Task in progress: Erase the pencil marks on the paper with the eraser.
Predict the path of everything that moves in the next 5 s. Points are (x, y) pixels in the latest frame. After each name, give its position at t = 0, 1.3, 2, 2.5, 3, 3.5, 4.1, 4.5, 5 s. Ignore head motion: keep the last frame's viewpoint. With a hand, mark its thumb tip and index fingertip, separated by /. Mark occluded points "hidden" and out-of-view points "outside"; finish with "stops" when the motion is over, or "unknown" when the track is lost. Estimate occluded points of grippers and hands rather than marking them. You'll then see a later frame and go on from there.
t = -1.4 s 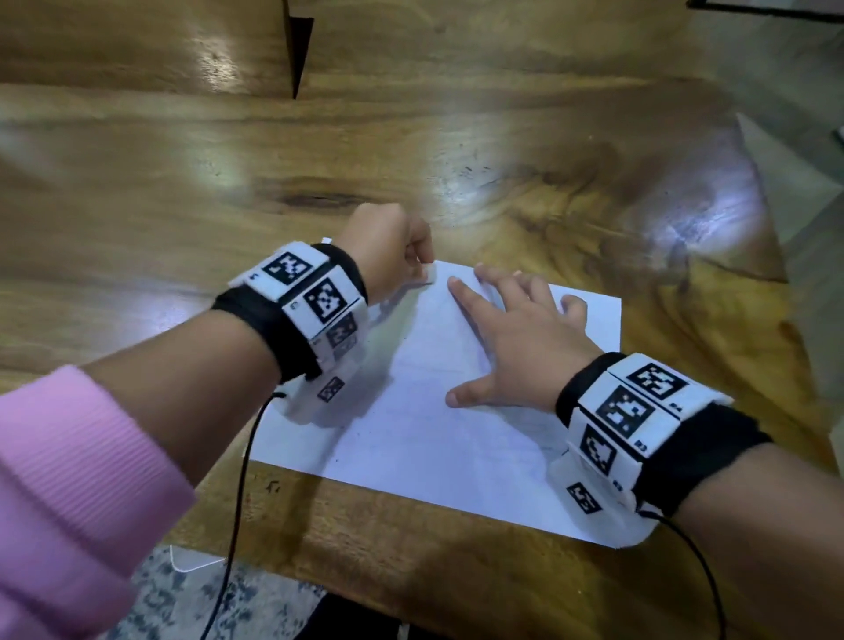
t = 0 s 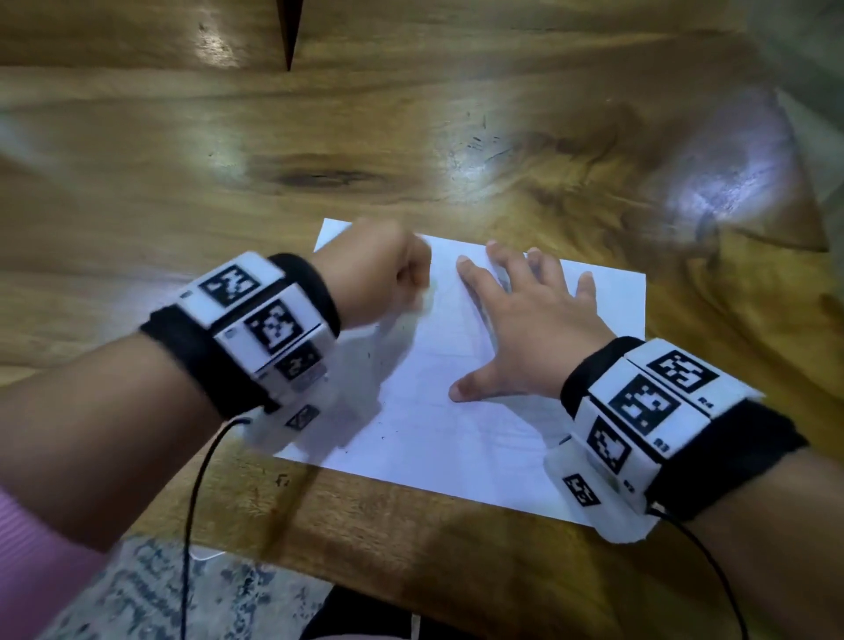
small white eraser: (419, 300) (424, 335) (446, 270) (435, 328) (441, 298) (445, 294) (422, 379) (414, 392) (416, 351)
left hand: (414, 289)/(421, 291) (419, 319)/(429, 321) (440, 259)/(447, 261) (431, 319)/(434, 320) (438, 294)/(441, 289) (439, 282)/(451, 284) (420, 375)/(409, 380) (417, 387)/(404, 389) (412, 342)/(412, 345)
right hand: (445, 396)/(462, 254) (442, 400)/(472, 251) (468, 381)/(466, 254) (468, 381)/(466, 251) (466, 385)/(460, 254) (465, 405)/(462, 260) stops

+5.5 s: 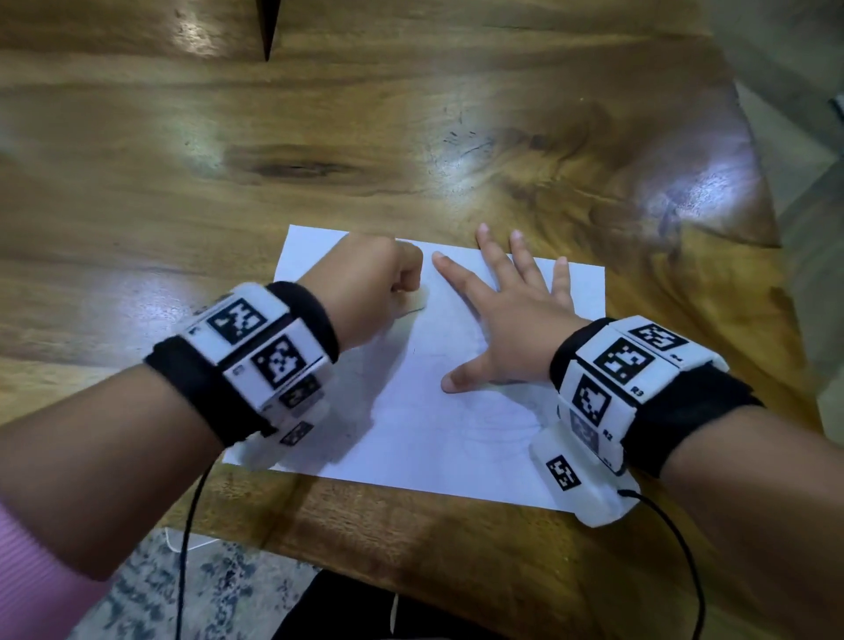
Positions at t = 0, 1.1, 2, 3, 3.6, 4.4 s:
small white eraser: (411, 300) (430, 287) (434, 304) (437, 351) (447, 298) (422, 348)
left hand: (415, 294)/(410, 298) (422, 278)/(429, 278) (426, 287)/(435, 290) (433, 336)/(431, 341) (440, 285)/(447, 291) (416, 330)/(411, 343)
right hand: (437, 393)/(434, 253) (445, 380)/(446, 258) stops

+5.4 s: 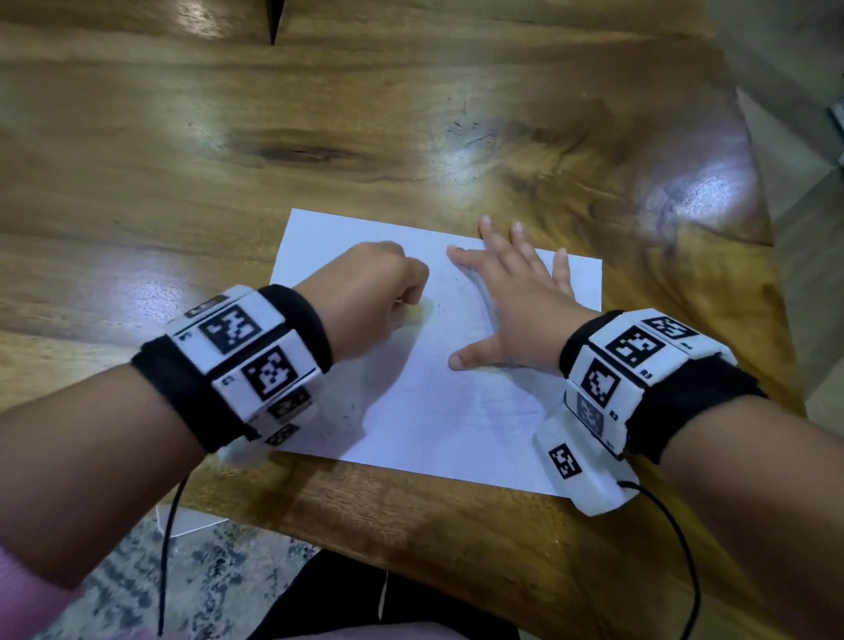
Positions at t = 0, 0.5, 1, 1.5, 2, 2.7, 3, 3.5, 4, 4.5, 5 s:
small white eraser: (411, 314) (416, 368) (411, 361) (447, 325) (471, 263) (453, 353) (459, 317) (464, 350) (478, 333) (482, 293) (458, 331)
left hand: (406, 303)/(406, 308) (401, 351)/(408, 363) (406, 346)/(414, 350) (444, 316)/(444, 314) (463, 250)/(473, 253) (456, 337)/(458, 336) (453, 304)/(459, 314) (459, 334)/(461, 341) (480, 310)/(483, 313) (479, 278)/(489, 284) (453, 317)/(450, 323)
right hand: (443, 367)/(448, 243) (444, 367)/(447, 242) (487, 373)/(489, 249) (481, 375)/(487, 250) stops

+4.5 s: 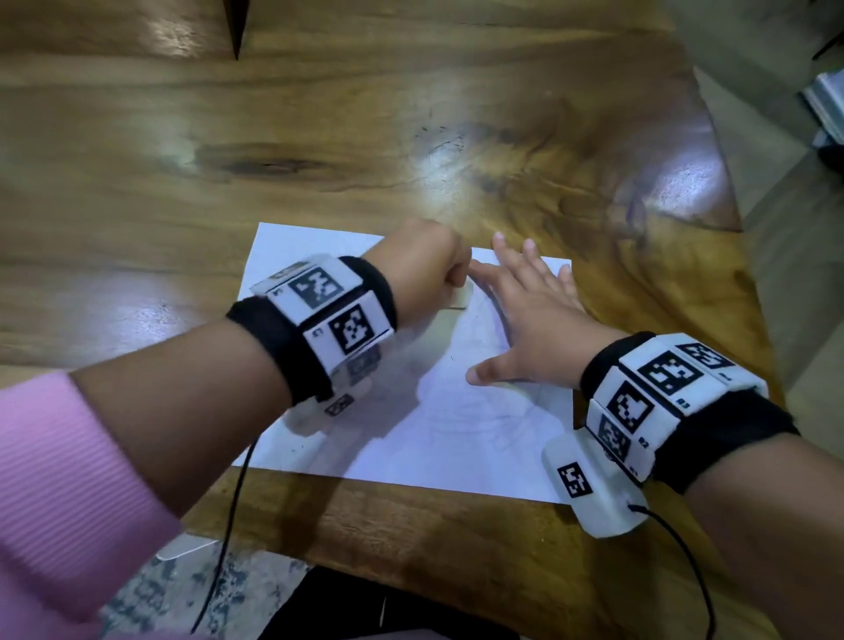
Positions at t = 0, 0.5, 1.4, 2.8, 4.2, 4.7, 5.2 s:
small white eraser: (456, 296) (433, 335) (398, 378) (475, 367) (465, 355) (484, 341) (472, 307)
left hand: (452, 281)/(463, 286) (428, 321)/(425, 327) (397, 372)/(390, 376) (471, 353)/(477, 359) (460, 345)/(464, 351) (481, 334)/(491, 339) (465, 300)/(477, 301)
right hand: (460, 379)/(460, 252) (460, 379)/(460, 255) (462, 378)/(462, 254) (476, 393)/(518, 251) stops

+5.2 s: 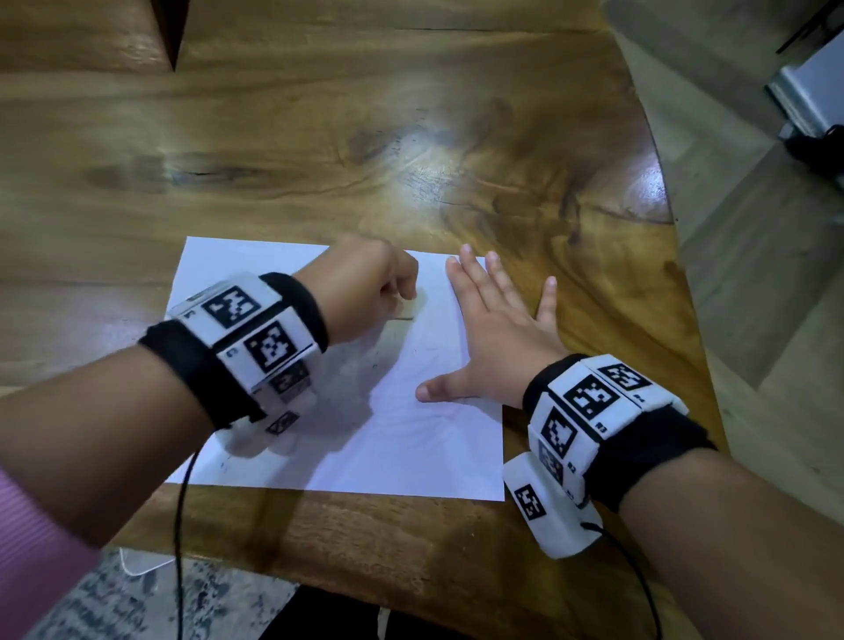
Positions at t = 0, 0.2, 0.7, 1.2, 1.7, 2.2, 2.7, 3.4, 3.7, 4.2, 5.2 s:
small white eraser: (404, 307) (396, 370) (430, 303) (441, 290) (423, 354) (450, 329) (446, 308) (445, 370) (443, 367) (461, 376) (453, 414)
left hand: (397, 301)/(408, 302) (397, 359)/(404, 361) (424, 289)/(435, 289) (436, 277)/(442, 276) (417, 340)/(422, 349) (448, 315)/(454, 319) (443, 292)/(452, 293) (435, 356)/(440, 364) (436, 346)/(449, 347) (464, 358)/(469, 360) (454, 401)/(451, 401)
right hand: (408, 395)/(452, 255) (409, 398)/(452, 255) (410, 396)/(451, 256) (409, 395)/(452, 253) (448, 397)/(481, 257) (436, 399)/(473, 261) (434, 401)/(473, 262) (432, 406)/(473, 261) (453, 448)/(483, 288) (454, 453)/(483, 288) (465, 482)/(465, 308)

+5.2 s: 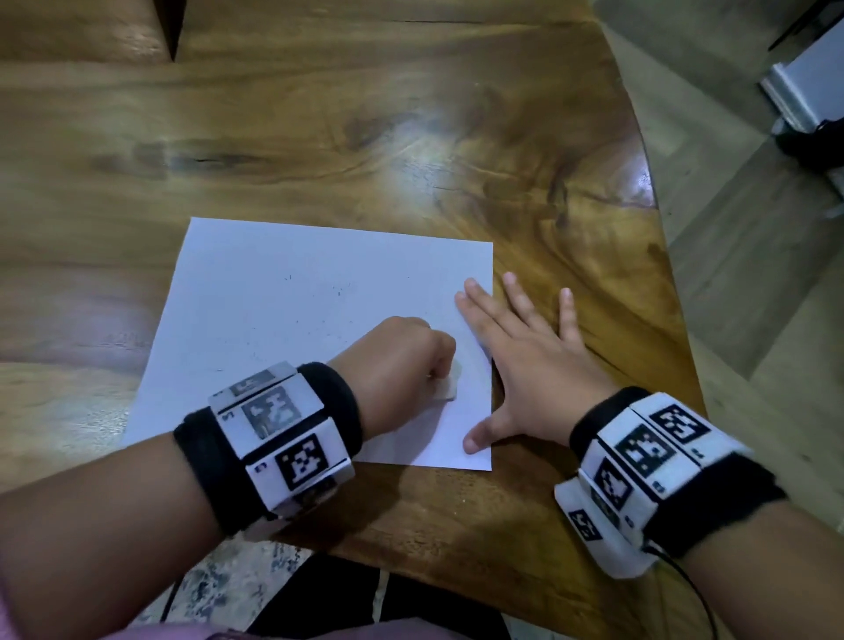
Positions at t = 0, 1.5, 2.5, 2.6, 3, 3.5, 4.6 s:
small white eraser: (444, 387) (449, 351) (428, 380) (411, 432) (424, 353) (412, 377) (414, 395)
left hand: (445, 374)/(442, 375) (445, 338)/(448, 338) (422, 368)/(423, 379) (414, 430)/(399, 439) (423, 343)/(419, 351) (410, 357)/(413, 365) (407, 381)/(407, 388)

